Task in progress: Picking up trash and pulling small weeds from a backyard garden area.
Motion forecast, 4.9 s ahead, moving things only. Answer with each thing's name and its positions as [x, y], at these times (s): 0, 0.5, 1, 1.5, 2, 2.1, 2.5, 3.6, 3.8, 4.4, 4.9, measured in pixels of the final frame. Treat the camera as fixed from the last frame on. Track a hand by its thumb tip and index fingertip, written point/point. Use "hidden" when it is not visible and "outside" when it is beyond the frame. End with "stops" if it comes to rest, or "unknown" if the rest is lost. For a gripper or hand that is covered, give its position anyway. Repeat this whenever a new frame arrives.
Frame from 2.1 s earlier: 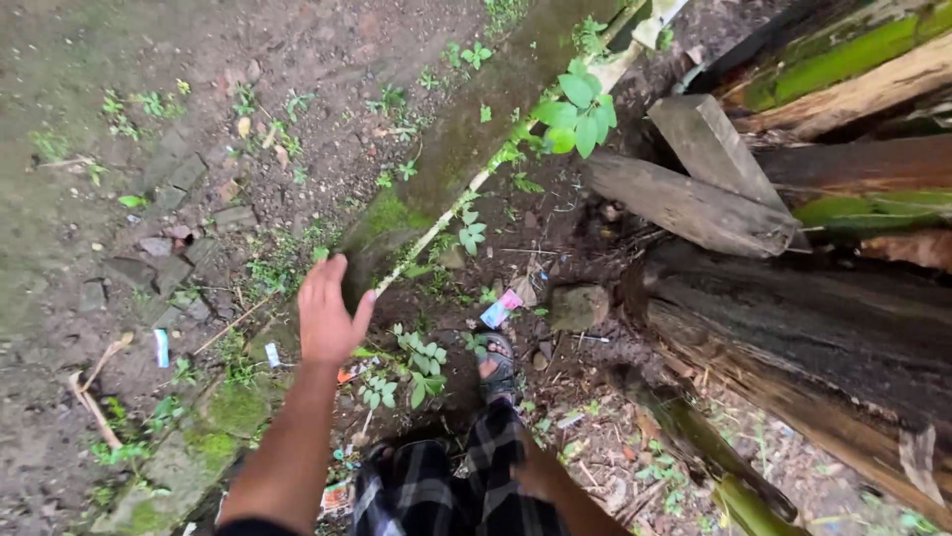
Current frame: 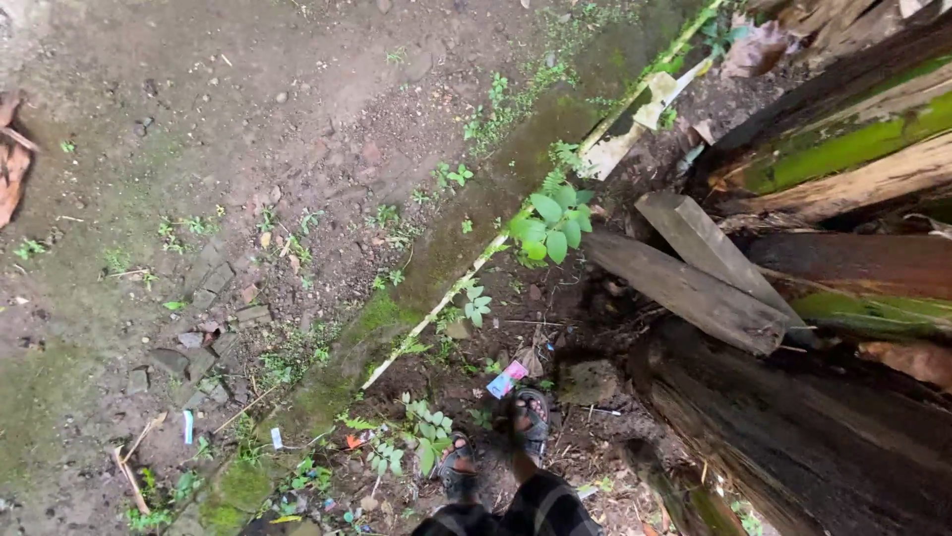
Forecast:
small weed with a long thin root: hidden hidden hidden hidden [392, 276] [392, 276] [392, 276] [441, 239] [442, 234] [419, 205] [419, 205]

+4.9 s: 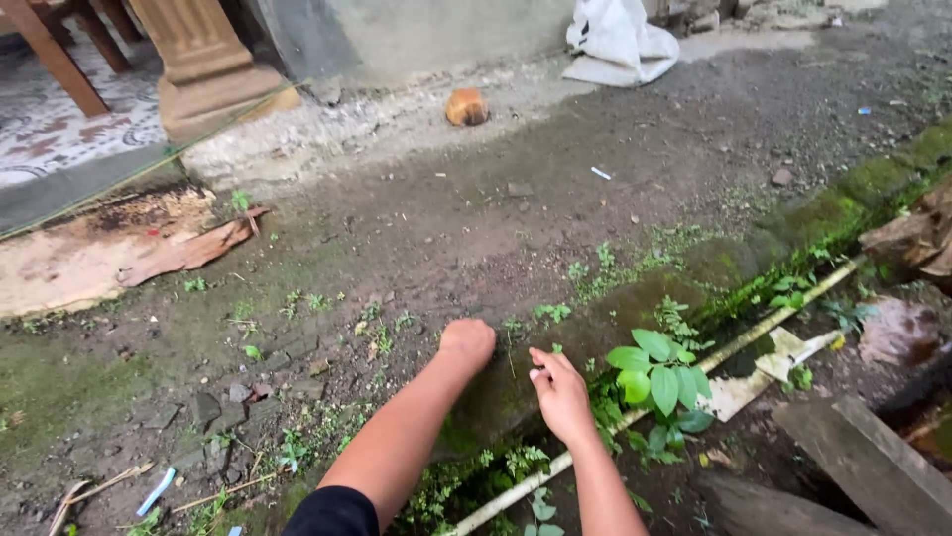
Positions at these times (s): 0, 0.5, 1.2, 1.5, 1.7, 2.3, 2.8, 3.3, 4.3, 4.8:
broad-leaved green weed: [656, 372] [656, 372] [656, 372] [656, 372] [656, 372] [642, 357] [725, 366] [595, 402] [511, 407] [511, 407]
left hand: [483, 341]/[481, 343] [483, 352]/[483, 349] [502, 357]/[509, 340] [531, 367]/[524, 338] [556, 413]/[553, 389] [579, 456]/[583, 435] [574, 465]/[579, 447] [579, 471]/[583, 455] [572, 527]/[552, 524] [575, 522]/[560, 518]
right hand: [535, 371]/[532, 351] [535, 369]/[530, 349] [537, 369]/[534, 349] [570, 371]/[566, 356] [604, 373]/[606, 348] [615, 370]/[617, 353] [670, 368]/[680, 367] [637, 435]/[636, 434] [526, 453]/[522, 455] [571, 448]/[576, 438]

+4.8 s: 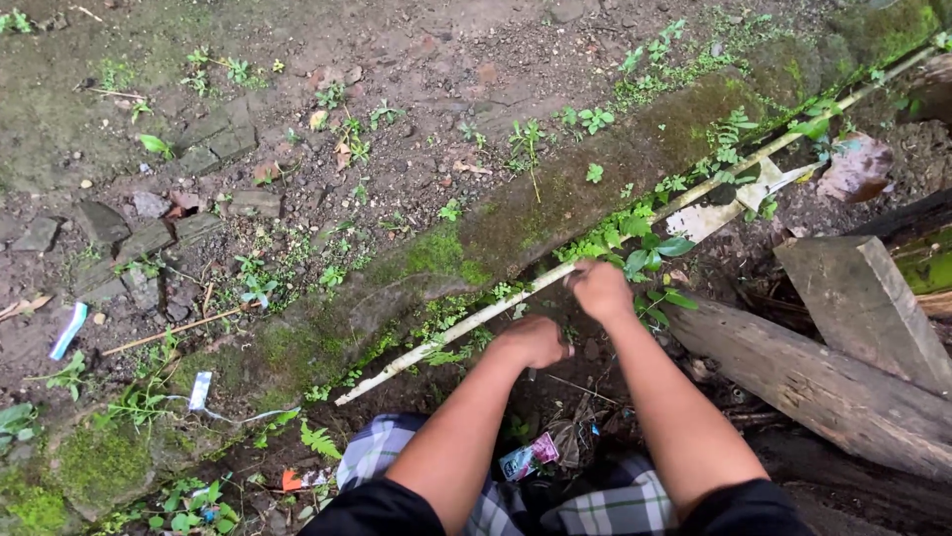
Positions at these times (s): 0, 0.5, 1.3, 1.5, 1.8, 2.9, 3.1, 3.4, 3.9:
small round-leaved weed: [591, 119] [591, 119] [591, 119] [591, 119] [591, 119] [605, 104] [602, 108] [622, 101] hidden
left hand: [572, 356]/[551, 349] [571, 327]/[557, 321] [584, 330]/[571, 319] [603, 328]/[596, 316] [615, 283]/[615, 274] [610, 199]/[592, 169] stops
right hand: [565, 285]/[570, 274] [556, 257]/[553, 251] [617, 228]/[619, 214] [587, 196]/[596, 165] [602, 186]/[601, 174] [598, 129]/[598, 126] [600, 135]/[602, 134] [618, 132]/[613, 131] [647, 88]/[633, 57]

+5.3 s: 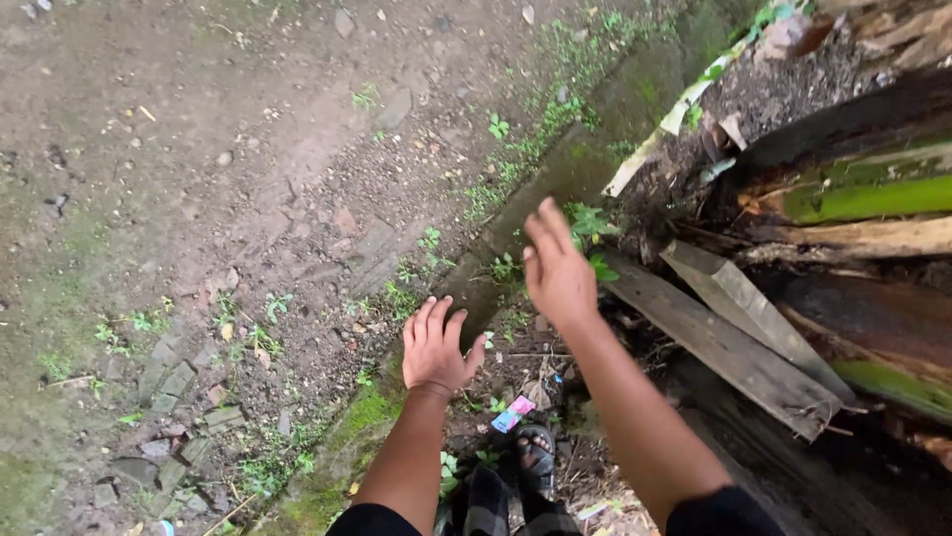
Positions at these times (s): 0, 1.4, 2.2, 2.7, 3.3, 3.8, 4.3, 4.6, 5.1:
right hand: [535, 249]/[537, 226] [564, 269]/[556, 260] [571, 226]/[570, 228] [568, 249]/[577, 224] [519, 308]/[518, 303] [504, 282]/[515, 261] [494, 292]/[493, 291] [485, 360]/[486, 362] [495, 301]/[497, 295]

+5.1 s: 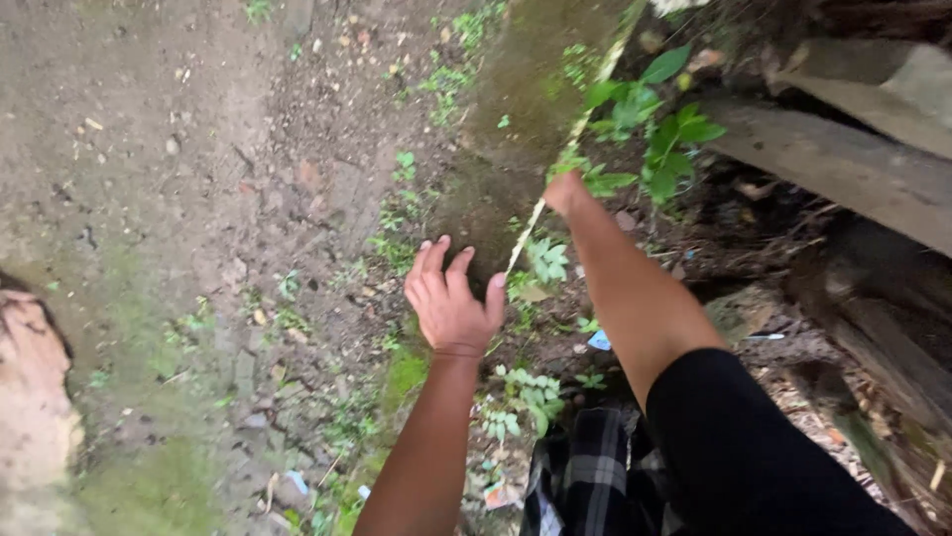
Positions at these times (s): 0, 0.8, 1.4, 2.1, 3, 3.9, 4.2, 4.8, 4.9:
broad-leaved green weed: [677, 149] [677, 149] [677, 149] [677, 149] [677, 149] [677, 149] [677, 149] [644, 174] [650, 199]
right hand: [558, 197]/[559, 189] [568, 180]/[592, 141] [585, 148]/[582, 151] [544, 175]/[550, 154] [551, 160]/[562, 145] [608, 280]/[609, 237] [636, 188]/[651, 157] [624, 213]/[619, 194] [617, 151]/[598, 111]

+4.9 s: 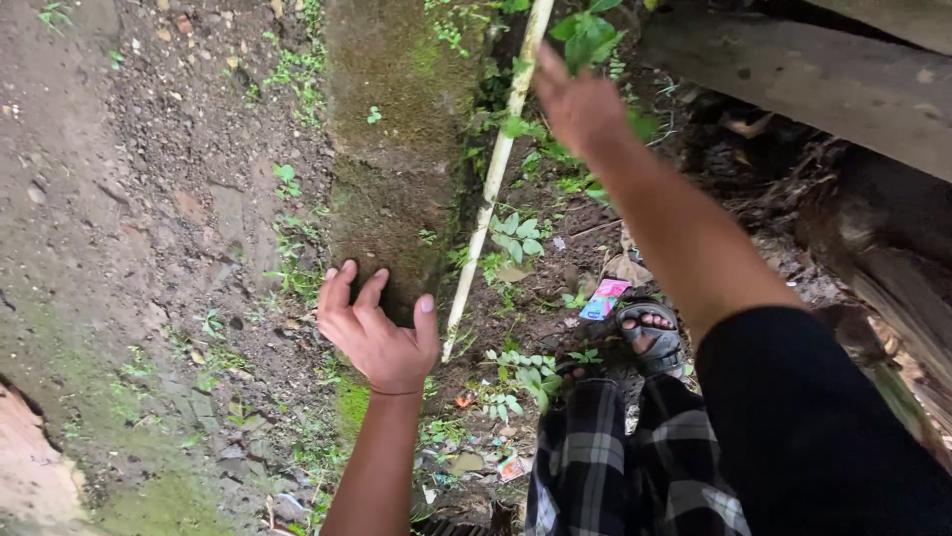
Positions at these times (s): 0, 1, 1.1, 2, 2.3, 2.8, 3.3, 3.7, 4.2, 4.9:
left hand: [426, 295]/[379, 273] [429, 295]/[381, 275] [429, 293]/[381, 273] [427, 295]/[378, 275] [426, 297]/[378, 279] [420, 307]/[372, 288] [481, 491]/[474, 475] [524, 530]/[526, 517] outside/[519, 535] outside
right hand: [569, 106]/[539, 58] [555, 169]/[552, 145] [505, 151]/[509, 105] [451, 249]/[453, 228] [474, 273]/[470, 274] [478, 363]/[467, 321] [459, 334]/[458, 334] [500, 400]/[486, 384] [332, 481]/[315, 463] [308, 514]/[291, 500]

